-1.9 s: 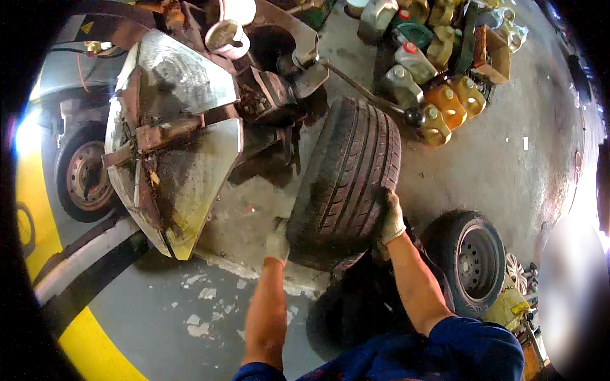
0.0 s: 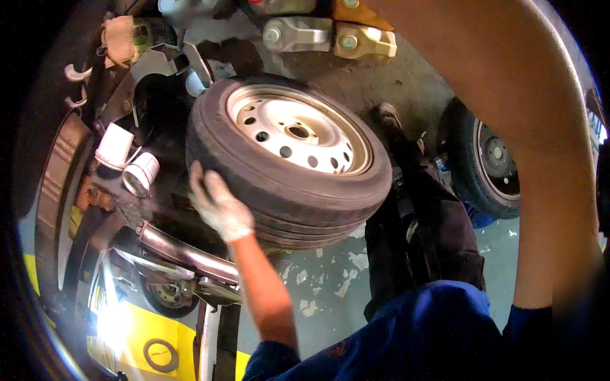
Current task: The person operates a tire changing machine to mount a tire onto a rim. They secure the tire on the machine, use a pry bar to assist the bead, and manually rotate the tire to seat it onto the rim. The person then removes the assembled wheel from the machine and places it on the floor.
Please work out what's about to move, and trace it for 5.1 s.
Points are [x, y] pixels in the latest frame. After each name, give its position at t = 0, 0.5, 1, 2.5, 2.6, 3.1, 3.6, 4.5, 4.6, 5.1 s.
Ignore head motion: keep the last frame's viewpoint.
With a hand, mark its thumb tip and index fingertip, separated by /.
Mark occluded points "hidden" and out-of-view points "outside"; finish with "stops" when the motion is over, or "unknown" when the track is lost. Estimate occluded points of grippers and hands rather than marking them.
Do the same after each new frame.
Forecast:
worn tire on white steel rim: [289, 157] [258, 157] [250, 171] [279, 241] [279, 241] [279, 241] hidden hidden hidden hidden
left hand: [211, 171]/[196, 164] [190, 188]/[172, 185] [191, 215]/[184, 205] [330, 246]/[333, 242] [331, 248]/[335, 244] [322, 273]/[324, 268] [276, 288]/[280, 284] [200, 288]/[201, 285] [195, 290]/[196, 287] [150, 286]/[148, 283]

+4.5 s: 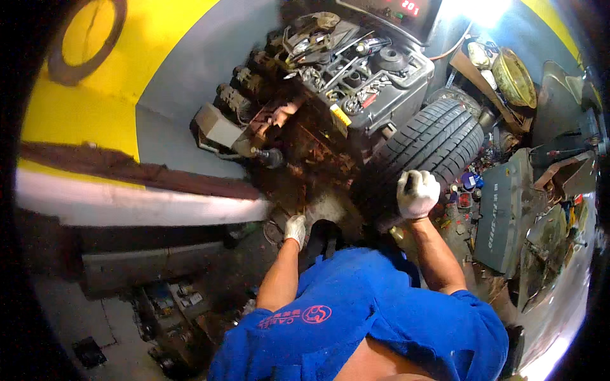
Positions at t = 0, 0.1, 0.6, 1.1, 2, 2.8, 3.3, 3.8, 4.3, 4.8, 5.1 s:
black tire on silver steel rim: [419, 162] [410, 157] [413, 154] [420, 167] [425, 174] [418, 162] [416, 164] [421, 173] [413, 166] [402, 155] [403, 159]
metal wheel weight pliers: hidden hidden hidden hidden hidden hidden [303, 33] [300, 128] [312, 173] [317, 171] [329, 165]
left hand: [296, 215]/[299, 214] [285, 202]/[289, 202] [313, 91]/[308, 86] [325, 101]/[311, 86] [322, 102]/[310, 85] [300, 53]/[300, 46] [299, 29]/[296, 23] [300, 135]/[303, 136] [306, 181]/[315, 181] [312, 176]/[327, 180] [322, 167]/[336, 176]
right hand: [400, 175]/[405, 176] [395, 171]/[400, 176] [422, 174]/[431, 177] [428, 196]/[450, 211] [454, 188]/[471, 203] [446, 174]/[462, 194] [438, 177]/[454, 196] [397, 225]/[413, 237] [413, 208]/[412, 212] [415, 156]/[417, 161] [397, 182]/[391, 190]

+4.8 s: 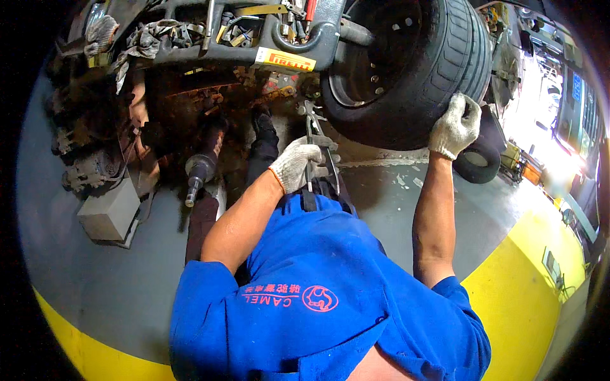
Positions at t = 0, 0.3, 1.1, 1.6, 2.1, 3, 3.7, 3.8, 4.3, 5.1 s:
black tire on silver steel rim: [407, 67] [406, 70] [409, 84] [411, 86] [413, 91] [407, 97] [392, 88] stops
metal wheel weight pliers: [314, 143] [322, 125] [319, 114] [317, 108] [318, 113] [309, 116] [316, 122] [315, 115] [328, 107] [322, 105]
left hand: [319, 157]/[332, 143] [323, 138]/[338, 130] [310, 134]/[323, 132] [308, 121]/[319, 123] [319, 120]/[319, 120] [318, 117]/[315, 127] [316, 138]/[312, 139] [312, 135]/[304, 139] [281, 119]/[289, 111] [294, 117]/[286, 112]
right hand: [459, 97]/[459, 99] [436, 121]/[432, 131] [450, 119]/[445, 125] [456, 119]/[453, 123] [448, 122]/[455, 126] [444, 120]/[458, 123] [298, 121]/[292, 124] [301, 112]/[296, 114] [321, 94]/[311, 92] [332, 85]/[319, 93]

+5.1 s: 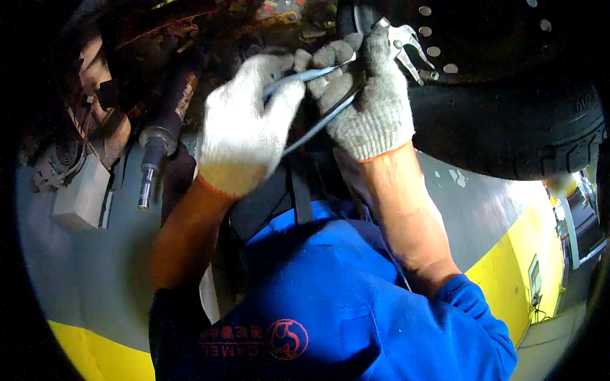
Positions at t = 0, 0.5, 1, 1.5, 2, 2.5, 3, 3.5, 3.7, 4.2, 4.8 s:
black tire on silver steel rim: [481, 76] [481, 76] [481, 76] [481, 76] [481, 76] [481, 76] [481, 76] [481, 76] [481, 76] [529, 64] [509, 53]
metal wheel weight pliers: [362, 69] [361, 64] [364, 55] [361, 42] [370, 52] [360, 68] [392, 30] outside [475, 202] [492, 210] [454, 150]
left hand: [300, 88]/[284, 73] [284, 100]/[284, 82] [280, 97]/[293, 61] [268, 49]/[301, 14] [293, 75]/[308, 42] [301, 113]/[295, 76] [352, 176]/[367, 141] [313, 168]/[327, 125] [380, 246]/[386, 225] [497, 211]/[499, 186] [527, 148]/[579, 137]
right hand: [387, 32]/[358, 42] [381, 23]/[359, 45] [391, 10]/[367, 32] [387, 6]/[358, 18] [373, 15]/[349, 21] [348, 41]/[328, 54] [331, 30]/[365, 17] [162, 28]/outside [416, 287]/[416, 201] [504, 204]/[500, 199] [458, 147]/[457, 140]

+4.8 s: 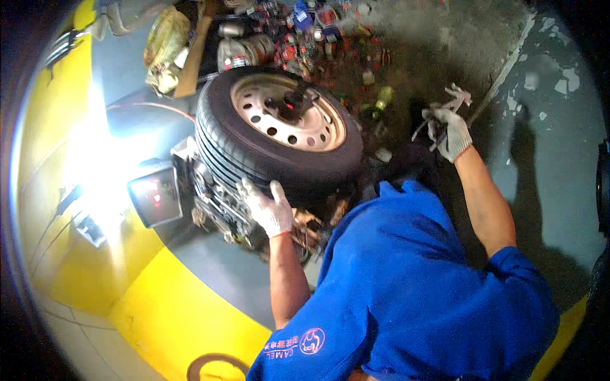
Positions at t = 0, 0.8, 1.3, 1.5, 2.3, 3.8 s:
black tire on silver steel rim: [279, 131] [282, 131] [282, 126] [287, 124] [295, 116] [284, 85]
metal wheel weight pliers: [444, 114] [421, 106] [438, 99] [432, 94] [441, 111] [234, 192]
left hand: [274, 183]/[242, 180] [226, 149]/[208, 146] [257, 153]/[225, 154] [289, 172]/[256, 167] [214, 95]/[201, 100] [325, 233]/[322, 229]
right hand: [438, 110]/[432, 106] [414, 110]/[408, 104] [432, 100]/[426, 96] [426, 95]/[420, 92] [440, 109]/[433, 113] [246, 201]/[246, 191]

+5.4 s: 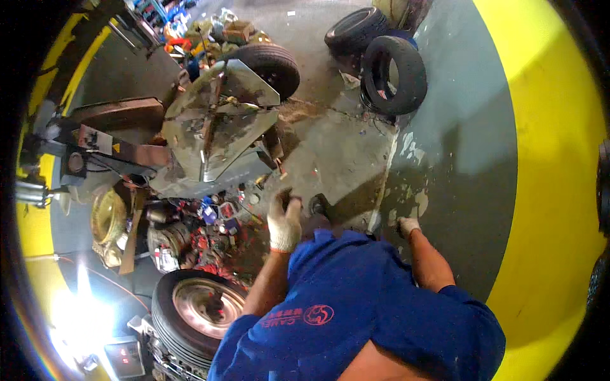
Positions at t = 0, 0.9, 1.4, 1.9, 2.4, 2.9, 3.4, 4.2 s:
left hand: [293, 202]/[287, 191] [316, 153]/[315, 158] [282, 61]/[280, 68] [253, 49]/[243, 54] stops
right hand: [394, 218]/[395, 223] [392, 60]/[394, 64] [306, 47]/[308, 49] [264, 48]/[268, 51] [269, 47]/[274, 52] stops

